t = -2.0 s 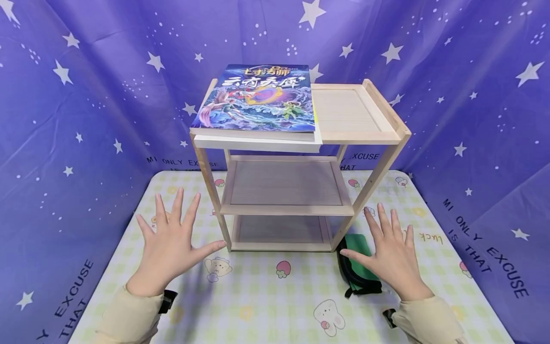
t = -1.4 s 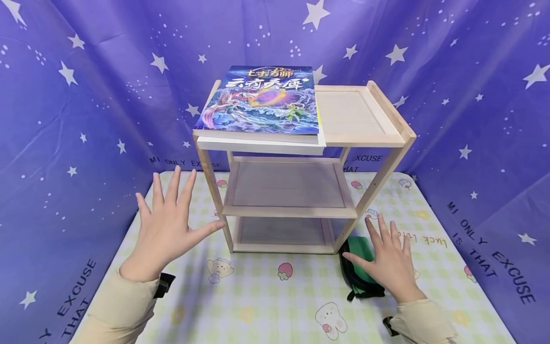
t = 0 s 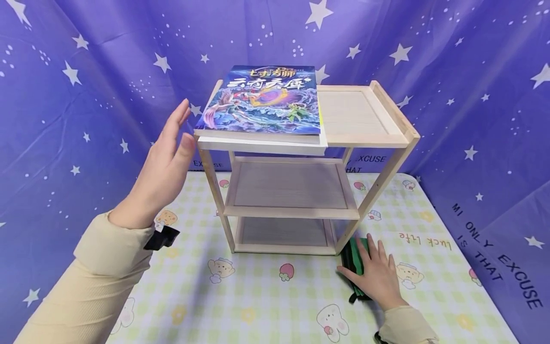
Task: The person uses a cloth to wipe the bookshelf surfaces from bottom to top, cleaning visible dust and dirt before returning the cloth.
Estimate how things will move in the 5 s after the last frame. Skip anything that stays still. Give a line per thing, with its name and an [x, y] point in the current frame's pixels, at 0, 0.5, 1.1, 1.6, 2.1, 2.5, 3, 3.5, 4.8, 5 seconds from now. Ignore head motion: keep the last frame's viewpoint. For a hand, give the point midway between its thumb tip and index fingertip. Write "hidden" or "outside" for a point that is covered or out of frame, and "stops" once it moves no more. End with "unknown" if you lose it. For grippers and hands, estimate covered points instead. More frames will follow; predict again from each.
green and black cloth: [360, 268] [360, 268] [360, 268] [359, 267] [360, 267] [360, 268] [358, 275] [354, 287] [323, 258] [317, 250]
left hand: [197, 112] [197, 78] [220, 78] [227, 84] [233, 88] stops

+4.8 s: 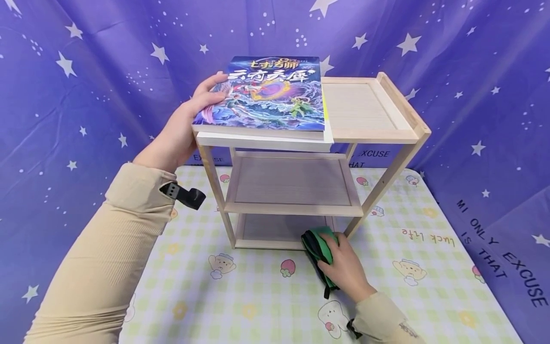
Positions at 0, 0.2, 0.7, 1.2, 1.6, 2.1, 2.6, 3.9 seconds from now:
green and black cloth: [325, 256] [319, 248] [315, 237] [315, 235] [314, 235] [313, 236] [306, 236] [281, 235]
right hand: [327, 247] [322, 242] [319, 230] [316, 228] [317, 227] [316, 228] [308, 230] [283, 230]

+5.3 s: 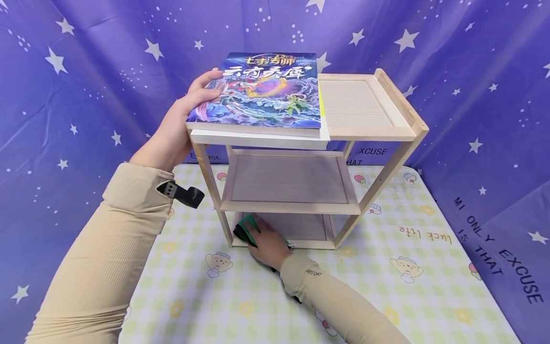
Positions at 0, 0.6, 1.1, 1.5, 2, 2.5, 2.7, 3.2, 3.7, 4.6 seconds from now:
green and black cloth: [253, 234] [254, 233] [258, 233] [268, 234] [278, 235] [288, 237] [294, 237] [302, 236] [310, 237] [314, 236]
right hand: [254, 234] [255, 233] [261, 233] [270, 233] [281, 234] [292, 236] [299, 235] [306, 235] [316, 235] [319, 235]

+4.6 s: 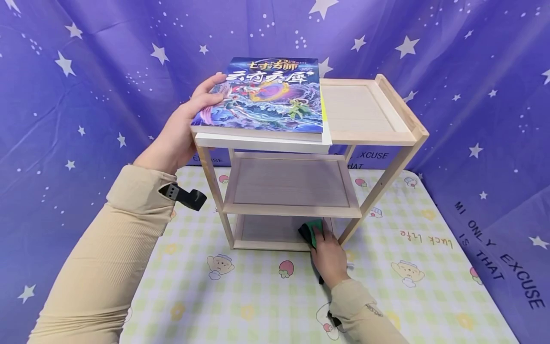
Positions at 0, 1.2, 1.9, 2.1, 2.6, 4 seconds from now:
green and black cloth: [315, 238] [314, 231] [311, 231] [308, 232] [299, 232] [280, 231]
right hand: [320, 237] [323, 223] [317, 225] [313, 226] [303, 225] [284, 224]

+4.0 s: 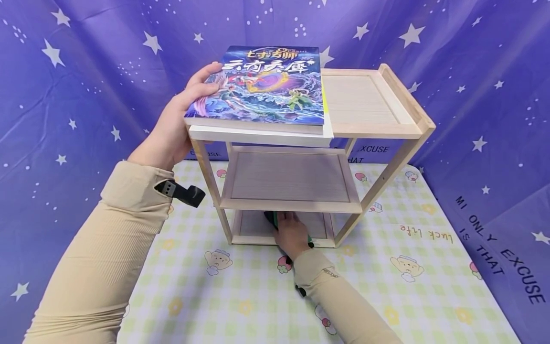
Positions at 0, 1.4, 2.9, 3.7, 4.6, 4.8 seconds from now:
green and black cloth: [279, 226] [269, 228] [252, 228] [252, 236] [266, 238] [269, 238]
right hand: [283, 219] [272, 223] [256, 225] [254, 238] [270, 241] [273, 240]

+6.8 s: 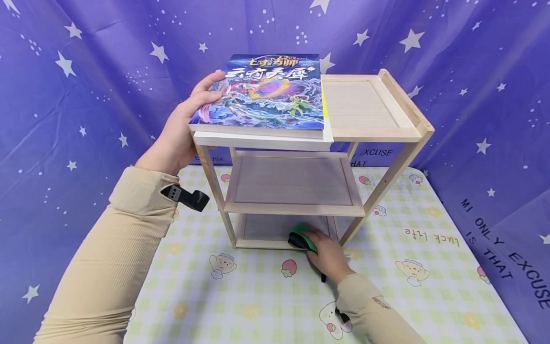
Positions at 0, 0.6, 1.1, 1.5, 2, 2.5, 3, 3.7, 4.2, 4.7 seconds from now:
green and black cloth: [305, 242] [311, 240] [315, 237] [316, 233] [316, 231] [315, 227] [314, 225] [311, 228] [304, 232] [294, 233]
right hand: [312, 242] [320, 239] [322, 235] [324, 230] [327, 225] [327, 226] [326, 222] [318, 223] [309, 227] [299, 229]

